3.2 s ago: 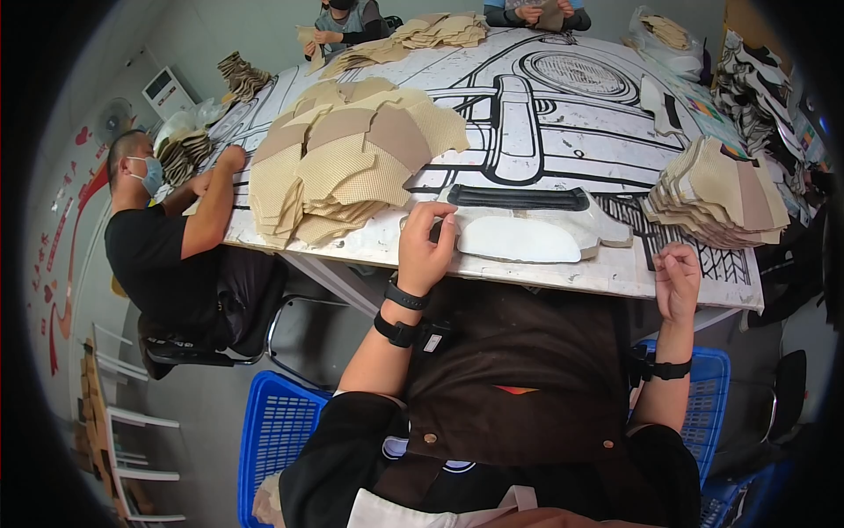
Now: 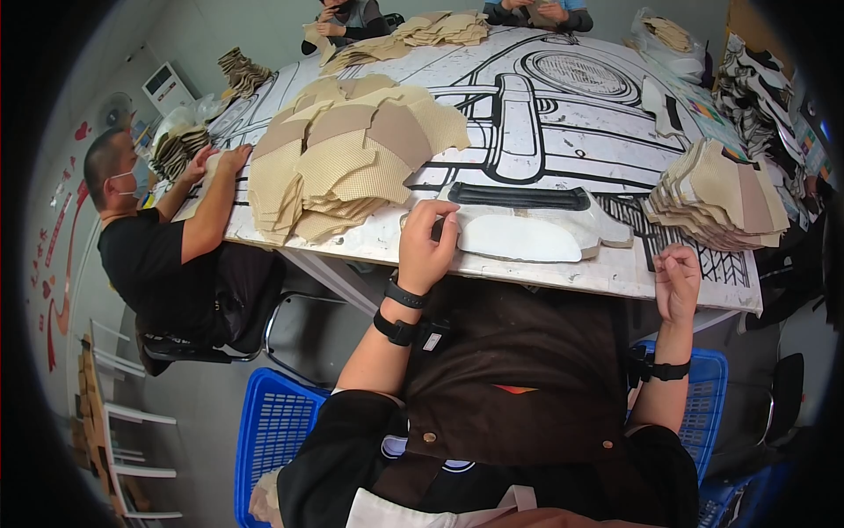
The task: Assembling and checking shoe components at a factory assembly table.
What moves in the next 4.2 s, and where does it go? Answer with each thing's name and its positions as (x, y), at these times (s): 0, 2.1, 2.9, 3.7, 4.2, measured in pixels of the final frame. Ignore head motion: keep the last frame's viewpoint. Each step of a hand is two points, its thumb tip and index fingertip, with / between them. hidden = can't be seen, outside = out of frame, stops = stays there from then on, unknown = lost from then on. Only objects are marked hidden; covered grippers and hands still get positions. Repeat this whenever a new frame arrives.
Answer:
left hand: (452, 215)/(452, 210) (450, 215)/(428, 172) (514, 246)/(547, 205) (397, 215)/(406, 235) (413, 222)/(412, 221)
right hand: (668, 260)/(671, 254) (681, 254)/(683, 247) (651, 252)/(654, 246) stops

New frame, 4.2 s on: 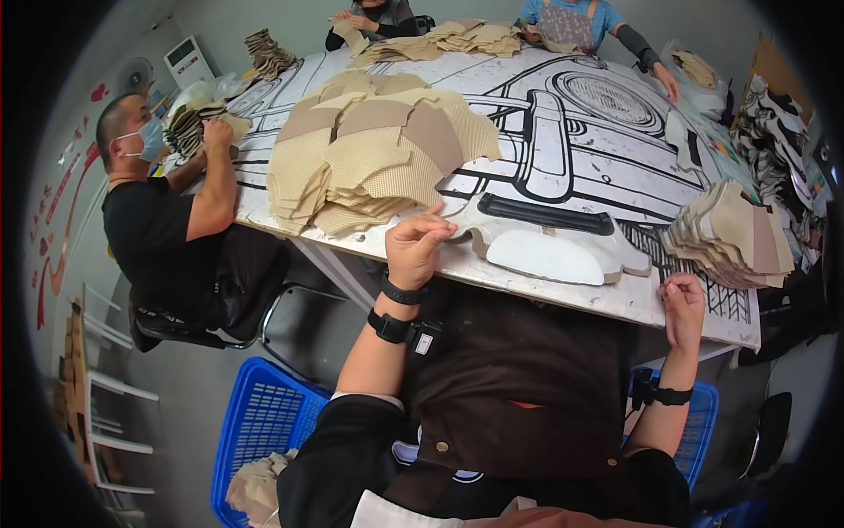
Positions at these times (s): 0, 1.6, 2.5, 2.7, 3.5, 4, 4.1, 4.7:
left hand: (444, 228)/(442, 227) (418, 219)/(437, 222) (430, 226)/(442, 234) (429, 217)/(450, 218) (442, 234)/(433, 244) (555, 384)/(529, 357) stops
right hand: (670, 285)/(671, 280) (670, 287)/(672, 281) (672, 286)/(674, 281) (672, 286)/(674, 281) (671, 288)/(674, 282) (540, 379)/(537, 350) (543, 377)/(541, 354) (550, 364)/(551, 355)

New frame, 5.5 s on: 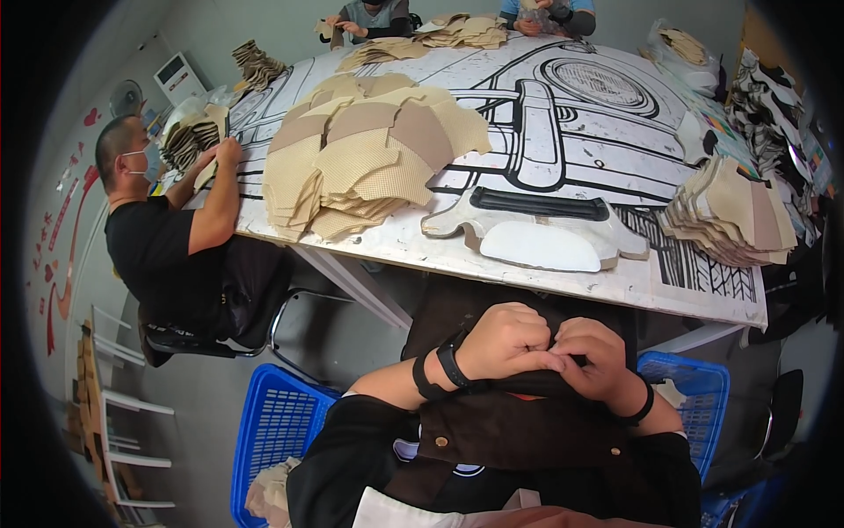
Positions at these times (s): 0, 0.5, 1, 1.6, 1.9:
right hand: (553, 355)/(553, 349) (563, 336)/(565, 331) (555, 349)/(551, 340) stops

